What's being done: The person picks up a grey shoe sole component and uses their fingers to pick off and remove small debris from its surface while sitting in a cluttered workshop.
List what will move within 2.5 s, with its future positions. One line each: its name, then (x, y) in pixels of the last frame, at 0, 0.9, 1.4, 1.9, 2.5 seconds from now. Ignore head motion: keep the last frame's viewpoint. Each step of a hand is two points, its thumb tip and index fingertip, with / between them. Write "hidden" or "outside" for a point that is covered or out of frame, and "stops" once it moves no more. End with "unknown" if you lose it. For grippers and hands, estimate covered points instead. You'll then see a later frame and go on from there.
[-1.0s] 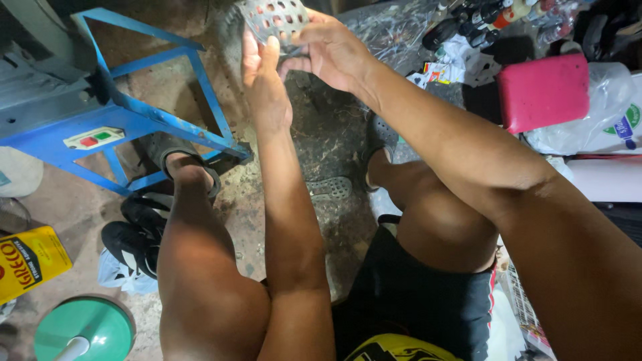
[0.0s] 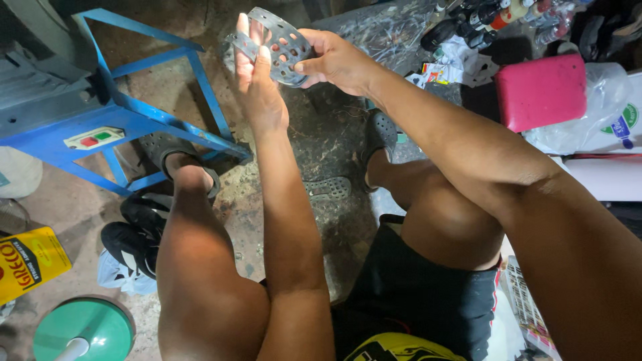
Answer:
grey perforated shoe piece: (281, 48) (261, 33) (274, 87) hidden hidden
light grey studded shoe sole: (323, 189) (323, 189) (323, 189) (323, 189) (329, 202)
left hand: (262, 49)/(240, 19) (262, 59)/(210, 23) (265, 95)/(248, 66) (278, 198)/(257, 190) (273, 202)/(263, 195)
right hand: (296, 69)/(277, 42) (296, 41)/(286, 26) (313, 74)/(309, 69) (329, 101)/(324, 95) (343, 103)/(340, 89)

